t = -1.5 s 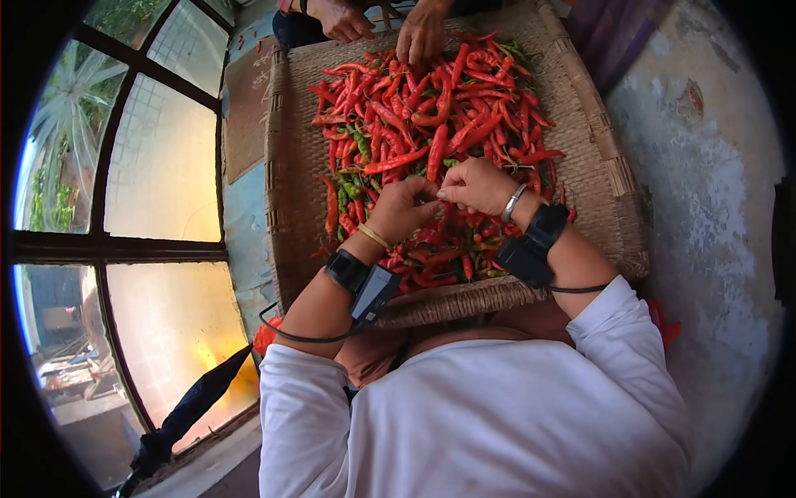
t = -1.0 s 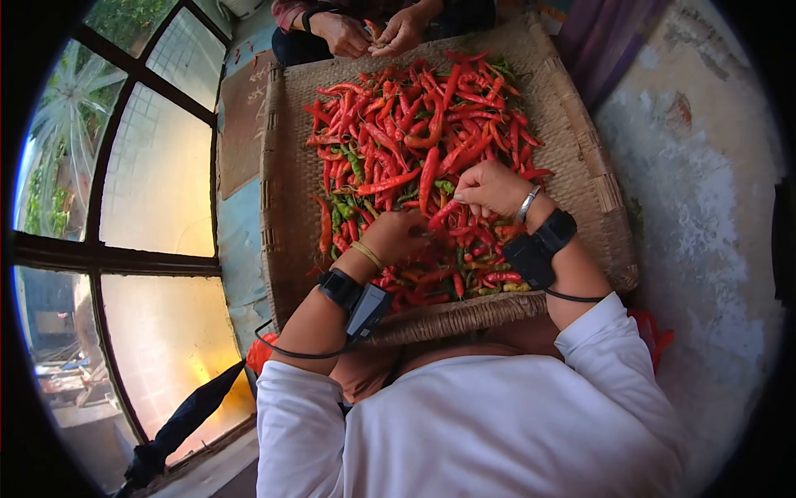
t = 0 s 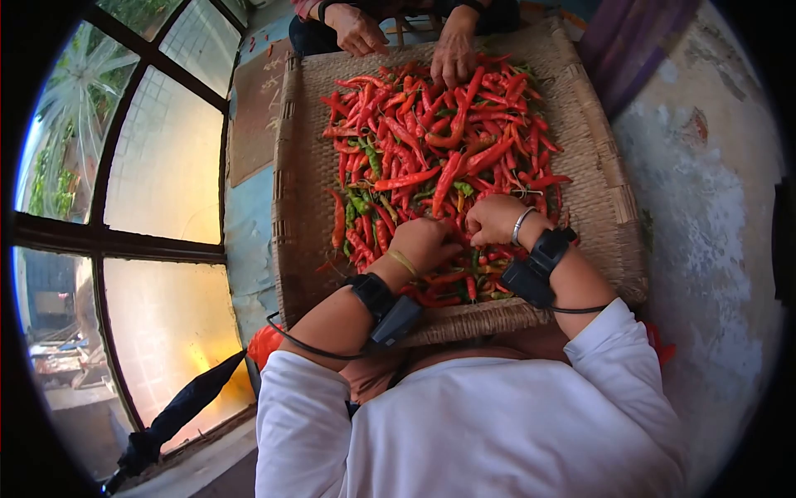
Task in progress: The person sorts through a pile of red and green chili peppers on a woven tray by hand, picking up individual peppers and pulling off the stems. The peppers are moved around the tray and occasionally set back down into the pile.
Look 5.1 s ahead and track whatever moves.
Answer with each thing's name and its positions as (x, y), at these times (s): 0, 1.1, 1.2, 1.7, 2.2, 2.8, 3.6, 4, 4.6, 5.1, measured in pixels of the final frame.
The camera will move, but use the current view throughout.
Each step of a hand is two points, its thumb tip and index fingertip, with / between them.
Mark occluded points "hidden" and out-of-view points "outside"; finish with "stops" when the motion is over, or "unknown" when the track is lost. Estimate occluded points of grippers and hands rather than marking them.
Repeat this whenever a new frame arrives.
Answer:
long red chili pepper: (407, 181) (415, 179) (415, 180) (414, 151) (453, 187) hidden hidden hidden hidden hidden
left hand: (455, 250)/(447, 237) (406, 193)/(403, 169) (405, 192)/(400, 180) (397, 171)/(391, 173) (452, 188)/(443, 176) (452, 217)/(450, 220) (447, 153)/(450, 120) (444, 177)/(439, 169) (426, 228)/(431, 206) (405, 221)/(400, 211)
right hand: (476, 241)/(478, 232) (459, 192)/(454, 192) (453, 199)/(448, 201) (458, 185)/(453, 195) (470, 182)/(461, 185) (450, 196)/(450, 209) (455, 195)/(452, 205) (455, 193)/(453, 203) (461, 197)/(462, 205) (489, 138)/(480, 144)

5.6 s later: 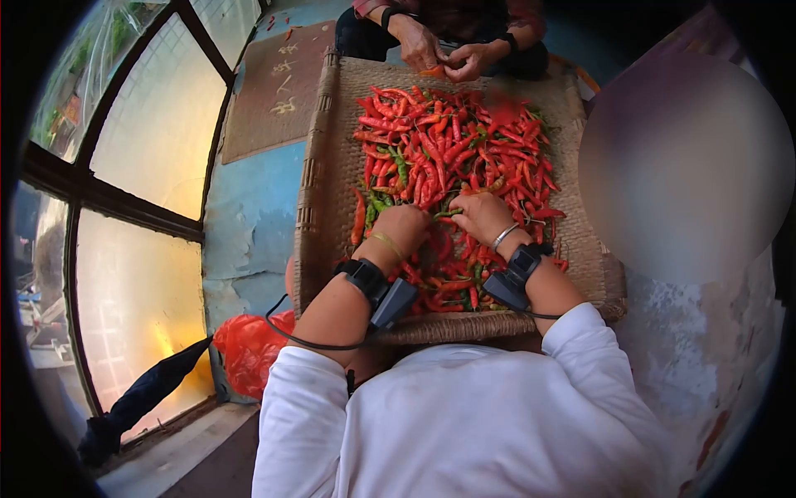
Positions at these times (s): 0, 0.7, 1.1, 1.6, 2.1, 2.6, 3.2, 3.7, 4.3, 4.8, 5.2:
green chili pepper: (446, 215) (456, 208) (498, 197) hidden hidden hidden hidden hidden hidden hidden hidden
small orange chili pepper: hidden hidden hidden (467, 217) (463, 206) (434, 177) hidden hidden hidden hidden hidden
left hand: (425, 234)/(422, 224) (436, 218)/(432, 209) (434, 222)/(430, 219) (439, 232)/(433, 227) (458, 237)/(455, 221) (437, 189)/(435, 198) (443, 238)/(445, 231) (455, 234)/(454, 218) (432, 179)/(427, 172) (447, 237)/(444, 225) (444, 237)/(440, 228)
right hand: (456, 214)/(456, 207) (464, 214)/(474, 211) (491, 197)/(491, 203) (480, 206)/(486, 193) (459, 206)/(455, 209) (457, 234)/(456, 218) (467, 232)/(464, 221) (459, 219)/(458, 211) (461, 216)/(461, 204) (452, 233)/(449, 225) (444, 231)/(443, 226)

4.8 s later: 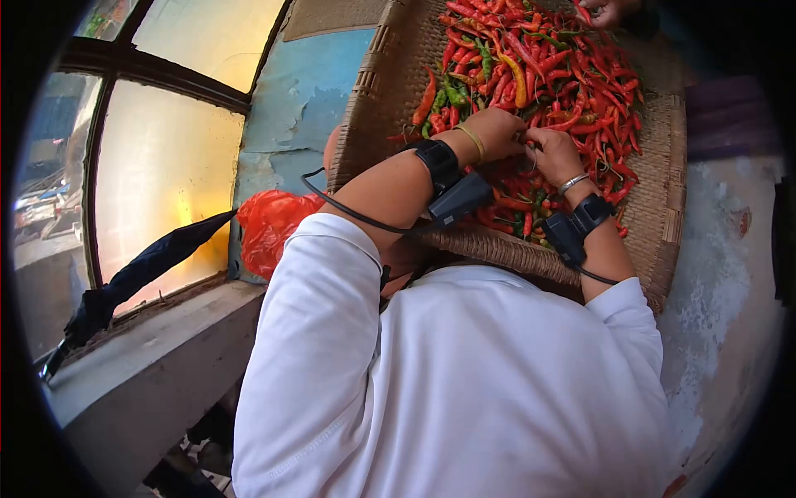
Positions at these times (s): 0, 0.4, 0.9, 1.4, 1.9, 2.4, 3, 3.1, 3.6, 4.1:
curved yellow chili pepper: (516, 78) (516, 78) (516, 78) (516, 78) (516, 78) (516, 78) (516, 78) (516, 78) (519, 91) (522, 93)
left hand: (520, 149)/(519, 136) (517, 148)/(514, 138) (520, 134)/(519, 125) (527, 160)/(519, 156) (532, 111)/(527, 117) (533, 107)/(530, 114) (524, 136)/(526, 126) (525, 140)/(529, 130) (515, 95)/(529, 74) (526, 128)/(534, 117)
right hand: (526, 147)/(525, 138) (520, 141)/(519, 136) (528, 127)/(526, 122) (528, 135)/(527, 128) (556, 132)/(560, 134) (548, 121)/(540, 115) (601, 103)/(592, 108) (566, 127)/(565, 136) (582, 116)/(594, 97) (545, 125)/(540, 122)

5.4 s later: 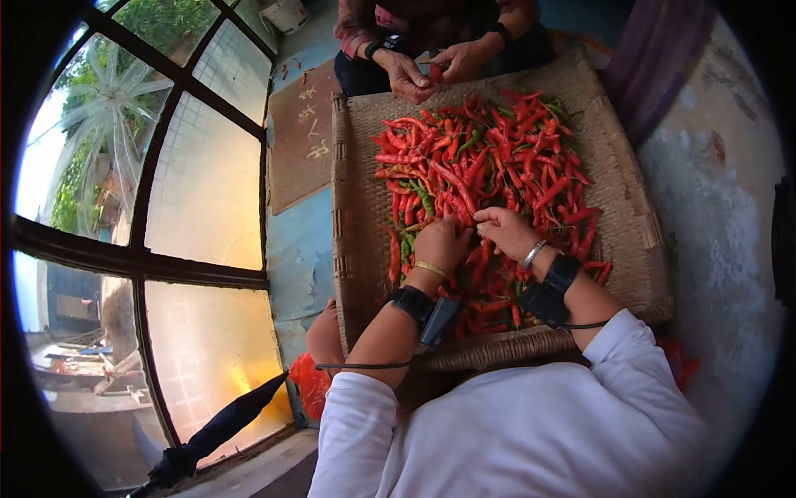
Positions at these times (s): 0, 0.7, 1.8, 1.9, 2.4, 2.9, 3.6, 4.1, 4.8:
glossy red chili pepper: hidden hidden hidden hidden hidden hidden (487, 233) (490, 222) (500, 207)
left hand: (469, 229)/(454, 231) (466, 227)/(461, 203) (478, 236)/(479, 222) (477, 236)/(477, 223) (465, 238)/(460, 229) (460, 236)/(450, 228) (479, 244)/(476, 242) (480, 244)/(473, 236) (439, 224)/(426, 218)
right hand: (477, 226)/(474, 218) (493, 208)/(484, 212) (481, 233)/(475, 223) (486, 233)/(480, 226) (525, 186)/(519, 181) (500, 238)/(502, 223) (492, 233)/(487, 213) (500, 205)/(491, 213) (497, 215)/(491, 210)

